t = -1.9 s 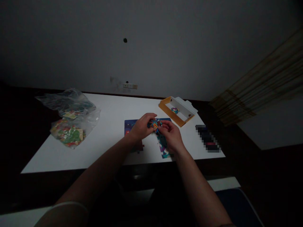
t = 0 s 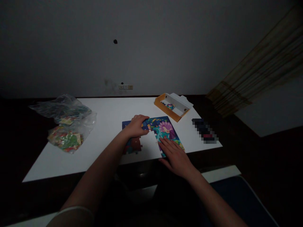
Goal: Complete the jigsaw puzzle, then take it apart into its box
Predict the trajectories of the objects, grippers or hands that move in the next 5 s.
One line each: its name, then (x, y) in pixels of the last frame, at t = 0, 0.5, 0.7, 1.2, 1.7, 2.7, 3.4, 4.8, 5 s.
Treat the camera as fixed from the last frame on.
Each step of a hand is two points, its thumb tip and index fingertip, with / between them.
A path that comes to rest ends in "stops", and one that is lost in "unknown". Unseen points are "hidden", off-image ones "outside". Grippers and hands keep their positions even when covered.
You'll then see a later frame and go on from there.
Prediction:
bunch of blue puzzle pieces: (147, 125) (147, 125) (147, 125) (146, 125) (147, 123) (150, 120) (151, 118) (173, 106) (173, 108)
left hand: (147, 131)/(150, 119) (148, 131)/(151, 117) (147, 131)/(150, 116) (142, 124)/(147, 114) (144, 120)/(145, 114) (149, 119)/(146, 115) (153, 121)/(150, 116) (145, 122)/(149, 118) (144, 121)/(148, 118)
right hand: (161, 159)/(157, 143) (160, 159)/(157, 143) (159, 145)/(156, 136) (148, 121)/(148, 119) (152, 117)/(152, 117) (153, 115)/(155, 114) (153, 115)/(153, 114) (173, 105)/(174, 103) (176, 113)/(173, 111)

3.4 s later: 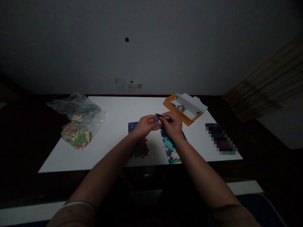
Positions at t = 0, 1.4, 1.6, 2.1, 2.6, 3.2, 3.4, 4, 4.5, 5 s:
bunch of blue puzzle pieces: (160, 120) (184, 108) (184, 110) hidden hidden hidden hidden hidden hidden hidden
navy and red-brown puzzle pieces: (138, 144) (138, 144) (138, 144) (138, 144) (137, 138) (140, 140) (144, 133) (145, 124) (146, 121) (148, 118)
red and teal puzzle pieces: (144, 151) (144, 151) (144, 151) (144, 151) hidden hidden hidden (150, 133) (148, 131) (148, 131)
left hand: (161, 123)/(159, 118) (153, 123)/(157, 119) (152, 123)/(156, 120) (148, 120)/(152, 117) (140, 126)/(141, 121) (138, 129)/(136, 125) (137, 123)/(138, 120) (142, 116)/(139, 113) (145, 119)/(142, 117) (145, 118)/(144, 115)
right hand: (161, 117)/(162, 116) (185, 107)/(186, 105) (187, 115)/(184, 113) (183, 112)/(181, 111) (134, 168)/(130, 150) (146, 156)/(142, 152) (150, 144)/(146, 141) (142, 119)/(140, 116) (147, 113)/(146, 113) (150, 112)/(150, 114)

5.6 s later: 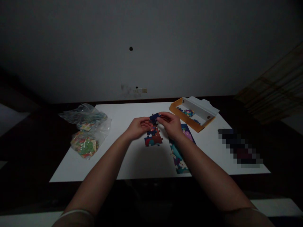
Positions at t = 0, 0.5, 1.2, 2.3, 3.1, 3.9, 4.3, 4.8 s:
navy and red-brown puzzle pieces: (154, 120) (154, 118) (158, 117) (159, 115) (154, 120) (159, 116) stops
red and teal puzzle pieces: (154, 141) (154, 141) (154, 141) (155, 148) (158, 137) stops
left hand: (153, 129)/(152, 121) (146, 117)/(146, 115) (152, 128)/(150, 120) (155, 136)/(155, 128) (151, 118)/(147, 118) (157, 133)/(157, 127) (156, 132)/(159, 126) (156, 136)/(158, 130)
right hand: (157, 119)/(157, 114) (157, 117)/(157, 114) (159, 116)/(160, 113) (162, 115)/(163, 112) (157, 119)/(157, 115) (162, 115)/(163, 111) stops

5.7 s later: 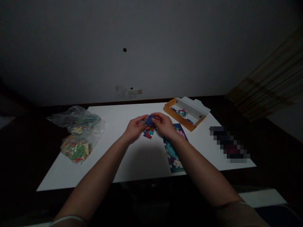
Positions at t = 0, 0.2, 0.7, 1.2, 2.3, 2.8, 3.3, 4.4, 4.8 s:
navy and red-brown puzzle pieces: (149, 120) (155, 115) (192, 114) hidden (194, 118) stops
red and teal puzzle pieces: (149, 133) (149, 133) (149, 133) (149, 133) (146, 130) (150, 124) (164, 111) hidden hidden
puzzle section with rabbit picture: (175, 153) (175, 153) (175, 153) (175, 153) (175, 153) (175, 153) (175, 153) (178, 153) (168, 148)
bunch of pink, blue and teal puzzle pieces: hidden hidden (169, 134) (169, 134) (169, 134) (169, 134) (169, 134) (166, 133) (158, 130)
left hand: (149, 124)/(148, 116) (149, 127)/(149, 116) (152, 135)/(150, 123) (152, 136)/(150, 124) (149, 135)/(147, 126) (148, 122)/(149, 121) (151, 128)/(150, 122) (154, 135)/(154, 126) (151, 132)/(151, 124)
right hand: (151, 119)/(151, 115) (158, 114)/(158, 109) (193, 113)/(189, 110) unknown

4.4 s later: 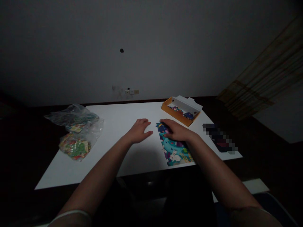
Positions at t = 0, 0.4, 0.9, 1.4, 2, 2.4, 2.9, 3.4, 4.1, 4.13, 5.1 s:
puzzle section with rabbit picture: (175, 147) (165, 143) (165, 146) (161, 150) stops
bunch of pink, blue and teal puzzle pieces: (163, 130) (156, 128) (155, 129) (152, 127) (150, 124) (149, 125) (150, 121) (148, 120) (146, 121) stops
left hand: (152, 132)/(151, 124) (149, 129)/(149, 122) (149, 125)/(149, 124) (144, 119)/(143, 118) (144, 117)/(141, 115) (143, 117)/(140, 116) (147, 120)/(143, 116) (150, 123)/(148, 118) (146, 115)/(147, 118) (145, 115)/(147, 118) (146, 121)/(143, 116)
right hand: (164, 136)/(159, 121) (154, 134)/(149, 118) (152, 128)/(147, 120) (152, 121)/(152, 120) (151, 122)/(152, 118) (148, 126)/(149, 122) (151, 118)/(152, 113) (149, 120)/(150, 118) (148, 119)/(151, 118) (148, 119)/(151, 118) (152, 120)/(149, 121)

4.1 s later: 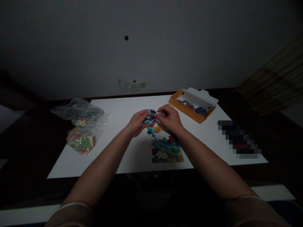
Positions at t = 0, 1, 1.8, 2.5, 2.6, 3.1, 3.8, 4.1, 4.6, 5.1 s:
bunch of pink, blue and teal puzzle pieces: (151, 117) (149, 118) (145, 114) (146, 121) (147, 122) (150, 120) (158, 113) (193, 94) (182, 97) (182, 99)
left hand: (151, 110)/(153, 113) (151, 116)/(148, 111) (147, 114)/(145, 107) (149, 112)/(152, 113) (149, 113)/(151, 112) (153, 115)/(153, 113) (157, 125)/(151, 107) (156, 128)/(159, 118) (156, 129)/(159, 122) (160, 144)/(163, 127)
right hand: (154, 115)/(157, 113) (158, 116)/(155, 116) (152, 135)/(149, 130) (152, 122)/(148, 118) (153, 121)/(149, 117) (154, 117)/(154, 113) (162, 111)/(162, 107) (194, 94)/(195, 91) (185, 97)/(186, 96) (170, 125)/(165, 116)

